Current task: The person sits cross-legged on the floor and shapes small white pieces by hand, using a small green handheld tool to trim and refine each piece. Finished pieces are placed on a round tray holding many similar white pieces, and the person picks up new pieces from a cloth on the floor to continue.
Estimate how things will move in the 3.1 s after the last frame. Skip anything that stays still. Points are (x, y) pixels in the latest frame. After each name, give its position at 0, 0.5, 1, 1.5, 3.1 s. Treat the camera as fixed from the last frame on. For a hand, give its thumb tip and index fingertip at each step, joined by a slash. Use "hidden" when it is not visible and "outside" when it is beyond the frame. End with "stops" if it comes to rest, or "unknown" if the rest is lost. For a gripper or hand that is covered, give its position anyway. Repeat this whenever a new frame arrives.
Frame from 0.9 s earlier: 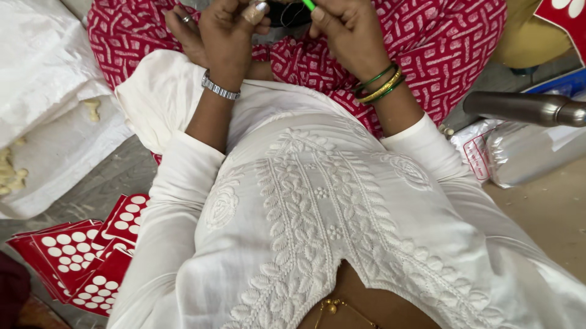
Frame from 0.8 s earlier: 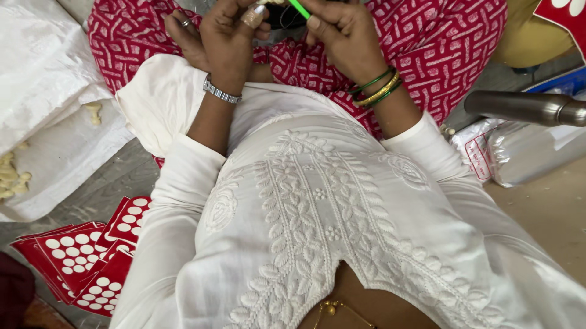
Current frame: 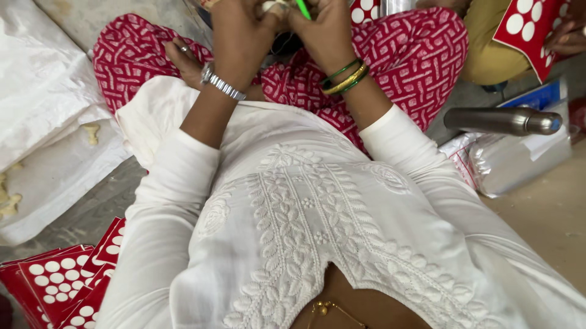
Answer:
green utility knife: (303, 9) (340, 4) (343, 5) (373, 19) (439, 18)
left hand: (276, 6)/(263, 9) (289, 14)/(285, 7) (312, 35)/(321, 10) (374, 259)/(430, 270) unknown
right hand: (286, 9)/(285, 6) outside/(314, 2) outside outside outside

